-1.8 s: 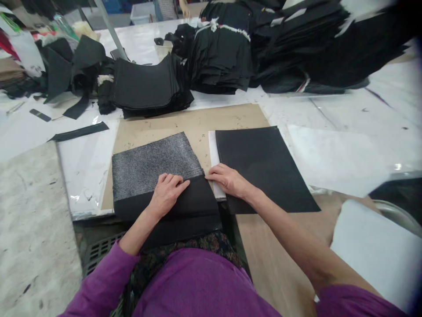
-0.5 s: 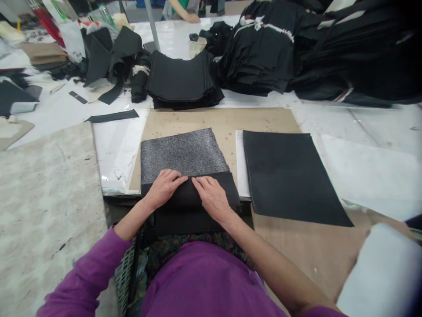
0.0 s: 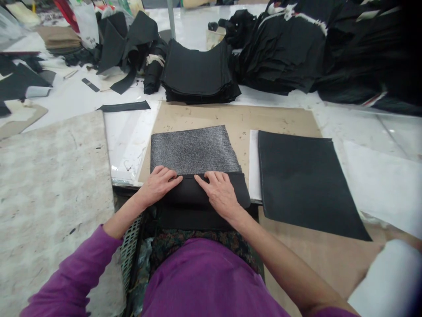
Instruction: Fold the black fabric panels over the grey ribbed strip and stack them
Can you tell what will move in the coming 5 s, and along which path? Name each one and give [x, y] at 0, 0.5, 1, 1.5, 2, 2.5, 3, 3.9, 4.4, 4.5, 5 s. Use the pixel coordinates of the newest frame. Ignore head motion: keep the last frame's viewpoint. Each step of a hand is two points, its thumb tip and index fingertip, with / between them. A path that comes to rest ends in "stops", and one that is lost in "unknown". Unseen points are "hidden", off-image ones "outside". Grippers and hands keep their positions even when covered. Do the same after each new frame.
black fabric panel: [199, 194] [198, 195] [199, 195] [200, 194] [200, 194] [200, 198] [201, 199] [300, 180] [305, 179] [312, 178] [312, 178]
left hand: [174, 183]/[182, 179] [160, 181]/[166, 177] [157, 186]/[165, 179] [151, 186]/[160, 180] [140, 187]/[149, 182] [167, 188]/[169, 180] [168, 191]/[166, 189] [171, 189]/[170, 178] [221, 178]/[222, 173] [222, 177]/[223, 173] [224, 177]/[223, 177]
right hand: [205, 184]/[195, 176] [189, 185]/[178, 175] [181, 184]/[174, 179] [174, 187]/[164, 178] [173, 188]/[163, 179] [220, 186]/[209, 177] [208, 184]/[204, 173] [342, 176]/[343, 184] [339, 174]/[358, 164] [327, 172]/[336, 159] [236, 179]/[233, 169]

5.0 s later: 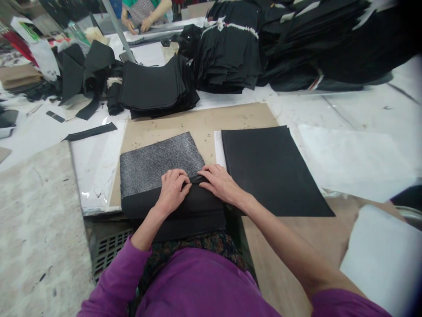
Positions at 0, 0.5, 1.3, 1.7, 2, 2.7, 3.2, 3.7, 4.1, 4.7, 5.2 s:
black fabric panel: [175, 204] [178, 208] [156, 214] [170, 205] [173, 209] [175, 204] [173, 204] [170, 205] [170, 205] [164, 206] [162, 206]
left hand: [189, 184]/[188, 183] [190, 188]/[188, 181] [118, 201]/[119, 192] [191, 186]/[188, 180] [189, 185]/[188, 176] [186, 183]/[193, 179] [187, 184]/[193, 180] [171, 188]/[177, 183] [159, 193]/[168, 186] [136, 198]/[145, 191] [133, 201]/[142, 192]
right hand: [200, 183]/[196, 173] [197, 183]/[196, 182] [197, 185]/[197, 183] [200, 184]/[198, 177] [203, 178]/[198, 173] [207, 176]/[200, 178] [218, 176]/[208, 177] [198, 189]/[188, 179] [196, 187]/[184, 180] [171, 195]/[158, 187] [151, 202]/[143, 193]

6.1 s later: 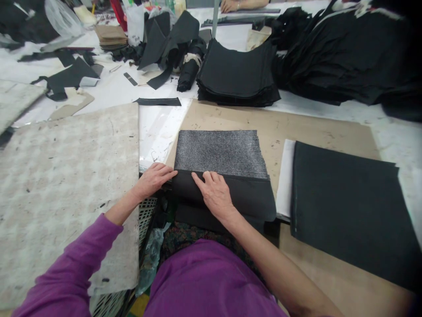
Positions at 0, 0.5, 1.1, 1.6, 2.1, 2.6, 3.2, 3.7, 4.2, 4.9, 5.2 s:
black fabric panel: [224, 194] [220, 195] [221, 205] [339, 179] [346, 194] [353, 206] stops
black fabric panel: hidden hidden hidden [222, 199] [235, 206] [230, 204] [233, 209] [227, 211] [229, 208] [232, 198] [231, 197]
left hand: [168, 177]/[177, 173] [194, 182]/[196, 177] [194, 194]/[191, 190] [198, 182]/[195, 170] [248, 182]/[249, 178] [256, 181]/[255, 181] [257, 187]/[256, 189] [232, 181]/[234, 171] [205, 170]/[205, 159] [247, 177]/[249, 175] [245, 177]/[251, 177]
right hand: [204, 184]/[194, 173] [229, 187]/[221, 176] [227, 193]/[227, 184] outside unknown

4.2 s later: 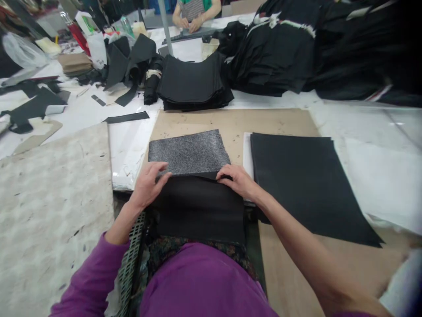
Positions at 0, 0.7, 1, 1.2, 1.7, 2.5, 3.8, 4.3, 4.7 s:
black fabric panel: [196, 206] [199, 197] [198, 196] [198, 197] [197, 197] stops
left hand: [168, 175]/[168, 165] [210, 174]/[213, 172] [209, 174]/[215, 173] [210, 175]/[216, 174] [210, 177]/[216, 175] [183, 180]/[191, 176] [154, 181]/[161, 177] [149, 185]/[157, 180] [139, 184]/[147, 181]
right hand: [219, 180]/[218, 180] [231, 171]/[224, 172] [231, 172]/[225, 173] [233, 175]/[225, 175] [249, 174]/[240, 174] [219, 182]/[207, 173] [175, 187]/[168, 178] [172, 185]/[162, 178] [172, 186]/[162, 179]

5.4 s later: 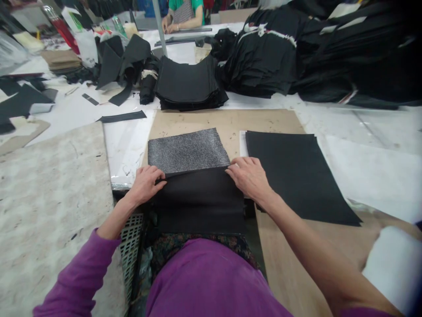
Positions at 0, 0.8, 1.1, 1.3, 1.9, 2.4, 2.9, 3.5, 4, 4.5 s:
black fabric panel: [196, 194] [282, 175] [294, 177] stops
black fabric panel: hidden [195, 200] [203, 197] [203, 196] [205, 197] [202, 198] [203, 195] [202, 189] stops
left hand: [165, 182]/[164, 179] [167, 183]/[166, 175] [202, 174]/[203, 172] [218, 171]/[218, 168] [217, 173]/[217, 174] [186, 175]/[184, 168] [197, 171]/[198, 162] [213, 168]/[214, 165] [210, 169]/[218, 167] [211, 170]/[218, 168]
right hand: [226, 171]/[226, 168] [323, 152]/[320, 159] [334, 167]/[334, 174] [328, 168]/[330, 166] [223, 174]/[219, 167] [220, 174]/[220, 169] [220, 174]/[221, 173] [233, 164]/[229, 164] [235, 165]/[228, 167] [240, 168]/[229, 168]

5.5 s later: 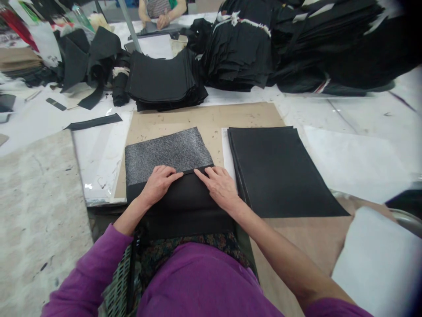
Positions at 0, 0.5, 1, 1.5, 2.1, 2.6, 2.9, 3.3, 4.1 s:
left hand: [175, 179]/[183, 174] [172, 181]/[180, 174] [152, 185]/[161, 180] [142, 186]/[150, 180] [133, 192]/[142, 184] [126, 192]/[136, 186] [121, 197]/[131, 188] [138, 195]/[142, 185] [143, 193]/[141, 191]
right hand: [208, 180]/[196, 170] [189, 183]/[181, 174] [185, 184]/[173, 176] [167, 187]/[157, 180] [152, 189]/[146, 184] [149, 191]/[138, 184] [150, 191]/[138, 185] [151, 191]/[143, 185] [188, 175]/[182, 167]

